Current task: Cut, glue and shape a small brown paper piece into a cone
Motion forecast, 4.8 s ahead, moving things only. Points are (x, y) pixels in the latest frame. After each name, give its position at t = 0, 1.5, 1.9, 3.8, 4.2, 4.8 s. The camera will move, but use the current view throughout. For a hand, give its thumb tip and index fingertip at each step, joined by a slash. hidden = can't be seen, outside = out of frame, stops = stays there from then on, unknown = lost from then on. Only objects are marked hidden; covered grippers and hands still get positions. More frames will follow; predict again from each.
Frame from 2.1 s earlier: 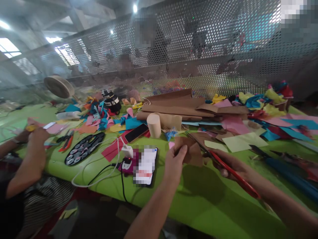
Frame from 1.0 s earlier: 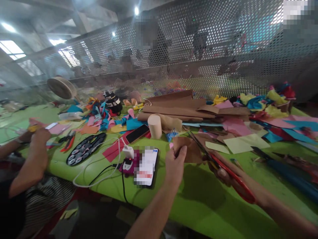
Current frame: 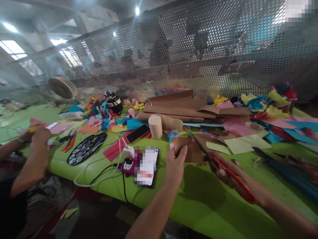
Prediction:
brown paper piece: (190, 150) (190, 152) (190, 150) (209, 172) (207, 168) (203, 162)
red and yellow scissors: (221, 164) hidden (231, 157) (241, 150) stops

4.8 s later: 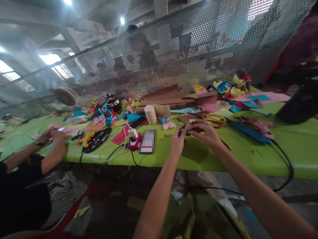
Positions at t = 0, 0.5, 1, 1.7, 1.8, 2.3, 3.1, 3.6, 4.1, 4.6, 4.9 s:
right hand: (190, 131)/(189, 130) (190, 132)/(190, 132) (188, 135)/(188, 134) (187, 137)/(187, 136) (187, 136)/(187, 135) (189, 132)/(190, 131) (192, 128)/(193, 130) (193, 128)/(196, 131) (193, 128)/(198, 131) (194, 127)/(197, 131) (192, 129)/(193, 131)

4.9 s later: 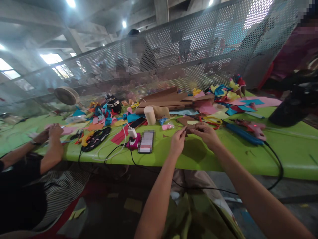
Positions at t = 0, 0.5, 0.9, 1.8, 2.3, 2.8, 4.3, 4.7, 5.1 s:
left hand: (185, 132)/(188, 127) (185, 130)/(188, 128) (188, 131)/(186, 130) (189, 133)/(186, 134) (189, 132)/(188, 133) (186, 130)/(185, 133) (186, 133)/(189, 138) (184, 132)/(187, 136) (182, 130)/(185, 136)

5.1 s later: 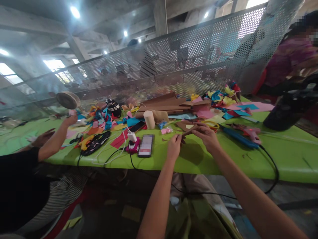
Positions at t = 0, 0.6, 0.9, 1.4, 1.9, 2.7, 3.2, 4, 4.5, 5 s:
left hand: (181, 134)/(184, 140) (182, 136)/(184, 139) (183, 136)/(185, 138) (182, 136)/(184, 138) (185, 136)/(187, 136) (185, 140)/(185, 137) (184, 139)/(185, 136) (183, 134)/(184, 138) stops

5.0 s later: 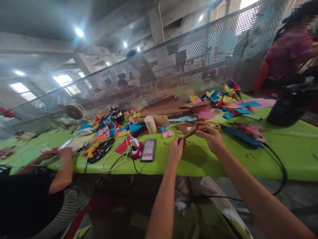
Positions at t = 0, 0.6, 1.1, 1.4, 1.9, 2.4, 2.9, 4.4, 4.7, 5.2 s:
brown paper piece: (189, 134) (188, 135) (187, 139) (184, 138) (185, 137) (185, 142) (180, 142) (188, 147) (189, 148) (191, 150)
pink hot glue gun: (252, 131) (252, 131) (252, 131) (252, 131) (252, 131) (252, 131) (252, 131) (266, 134) (218, 145) (205, 144)
left hand: (183, 138)/(185, 143) (184, 137)/(185, 141) (188, 139)/(189, 135) (185, 138)/(182, 139) (182, 137)/(181, 139) (180, 137)/(181, 140) (172, 137)/(174, 140) (182, 141)/(182, 144) (184, 142)/(185, 145) (185, 144)/(188, 146)
right hand: (195, 131)/(196, 132) (194, 131)/(195, 132) (188, 139)/(188, 139) (187, 137)/(184, 132) (188, 135)/(185, 136) (186, 142)/(186, 140) (210, 152)/(210, 155) (252, 150)/(251, 147) (212, 152)/(211, 154) (200, 150)/(205, 159)

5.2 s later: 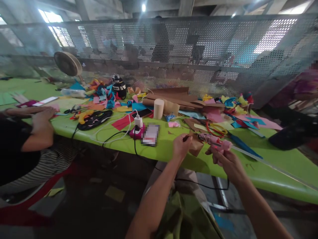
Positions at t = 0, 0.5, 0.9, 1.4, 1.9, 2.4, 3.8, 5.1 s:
left hand: (191, 138)/(193, 141) (191, 138)/(193, 140) (191, 138)/(193, 141) (191, 138)/(193, 141) (191, 137)/(194, 139) (191, 137)/(193, 138) (190, 135)/(193, 135) (189, 134)/(190, 135)

